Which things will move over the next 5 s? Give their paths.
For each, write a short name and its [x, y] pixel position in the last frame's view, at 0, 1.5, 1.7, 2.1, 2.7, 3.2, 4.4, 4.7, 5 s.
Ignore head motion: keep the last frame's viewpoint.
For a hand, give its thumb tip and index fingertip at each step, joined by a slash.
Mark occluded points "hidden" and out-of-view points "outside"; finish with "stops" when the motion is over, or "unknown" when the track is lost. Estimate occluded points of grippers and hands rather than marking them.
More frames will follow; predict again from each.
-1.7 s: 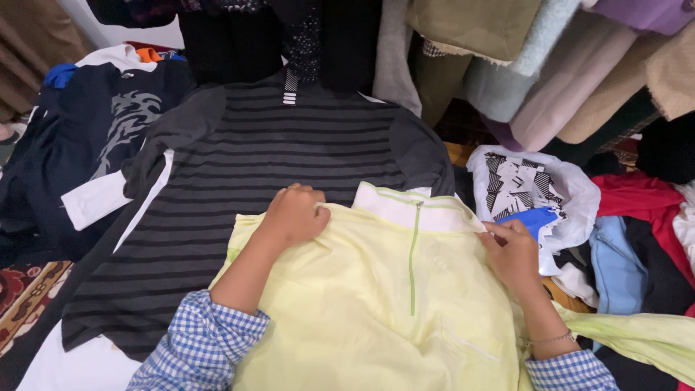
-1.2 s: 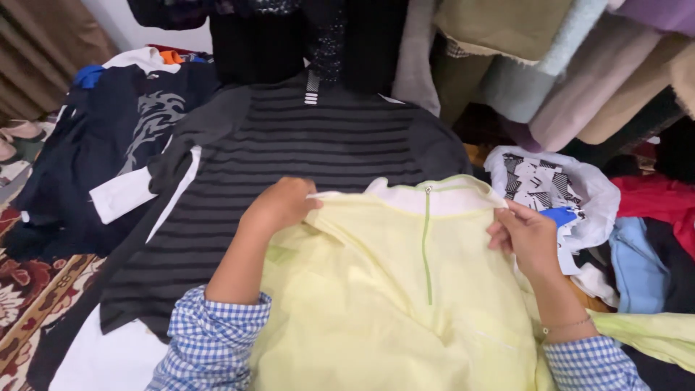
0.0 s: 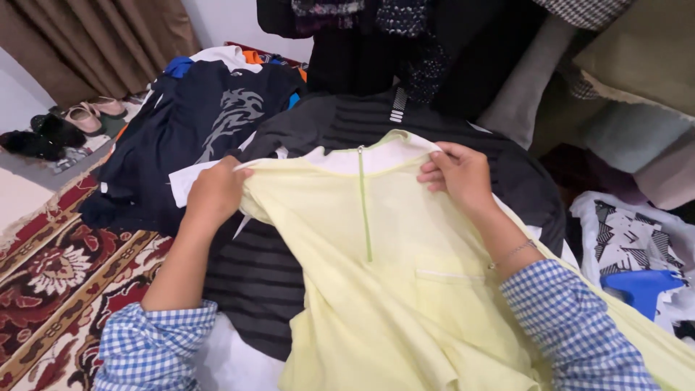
pale yellow half-zip shirt: [396, 288] [391, 251] [390, 257] [398, 249] [414, 219] [420, 201] [396, 203] [392, 199] [389, 192]
left hand: [246, 171]/[241, 169] [348, 134]/[328, 143] [349, 159]/[333, 157] [345, 129]/[342, 128] [383, 103]/[382, 100] [393, 121]/[383, 77] [306, 140]/[307, 146] [274, 107]/[275, 111] [266, 75]/[264, 85]
right hand: [434, 154]/[431, 146] [435, 146]/[444, 140] [432, 163]/[436, 155] [445, 146]/[446, 147] [464, 125]/[465, 123] [441, 130]/[475, 102] [429, 203]/[446, 180] [430, 207]/[446, 182] [430, 213]/[447, 185]

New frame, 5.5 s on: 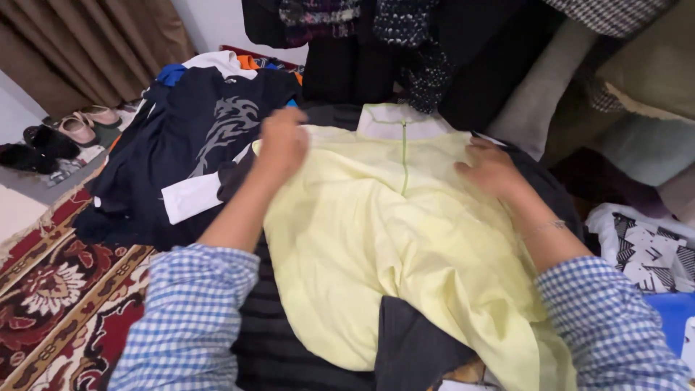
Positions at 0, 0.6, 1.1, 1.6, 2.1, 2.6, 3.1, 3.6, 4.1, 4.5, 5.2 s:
pale yellow half-zip shirt: [396, 228] [412, 236] [418, 212] [421, 217] [399, 224] [401, 218] [401, 210] [397, 212] [397, 212] [397, 212] [391, 214]
left hand: [300, 131]/[303, 122] [363, 141]/[353, 133] [377, 92]/[378, 91] [380, 109]/[366, 84] [274, 143]/[270, 141] [310, 167]/[308, 168] [259, 131]/[255, 131] [218, 169]/[209, 157] [243, 175]/[243, 187] [219, 148]/[225, 148] [171, 138]/[200, 100]
right hand: [451, 166]/[463, 150] [447, 162]/[456, 141] [473, 125]/[487, 111] [456, 161]/[467, 127] [446, 234]/[453, 216] [446, 249]/[450, 235] [451, 249]/[452, 237] [451, 253]/[451, 238] unknown

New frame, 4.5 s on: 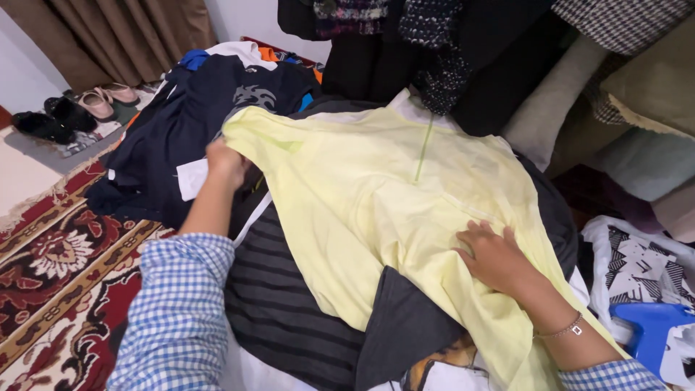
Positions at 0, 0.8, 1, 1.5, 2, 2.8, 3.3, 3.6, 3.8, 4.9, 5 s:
left hand: [238, 131]/[244, 132] [198, 115]/[230, 81] [216, 168]/[231, 128] [338, 122]/[345, 116] [351, 126]/[344, 121] [357, 93]/[354, 93] [374, 147]/[379, 133] [403, 240]/[372, 247] [406, 294]/[368, 297] [407, 339]/[413, 317] [401, 323]/[406, 312]
right hand: [455, 251]/[455, 237] [455, 248]/[457, 238] [454, 251]/[455, 237] [454, 245]/[456, 233] [481, 169]/[480, 161] [472, 144]/[485, 135] [457, 171]/[461, 148] [431, 278]/[424, 247] [438, 318]/[434, 261] [456, 356]/[441, 341] [457, 340]/[447, 318]

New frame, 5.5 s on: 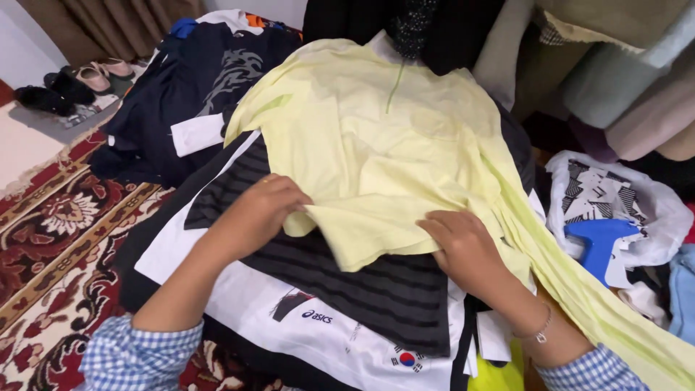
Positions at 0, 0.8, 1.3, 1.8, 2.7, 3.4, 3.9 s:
pale yellow half-zip shirt: [380, 154] [368, 177] [365, 185] [352, 188] [332, 217] [326, 228] [328, 213]
left hand: [303, 205]/[307, 209] [324, 325]/[322, 273] [204, 269]/[223, 232] [142, 219]/[134, 198] [58, 229]/[59, 209] [101, 255]/[142, 213] [354, 286]/[358, 243]
right hand: [431, 240]/[420, 225] [394, 285]/[389, 280] [388, 325]/[373, 309] [473, 308]/[469, 311] outside outside [386, 301]/[385, 250]

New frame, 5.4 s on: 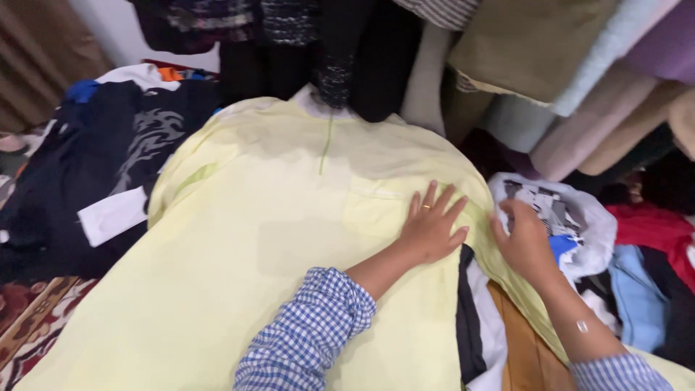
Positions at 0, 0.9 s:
right hand: [493, 219]/[501, 207] [533, 377]/[526, 372]

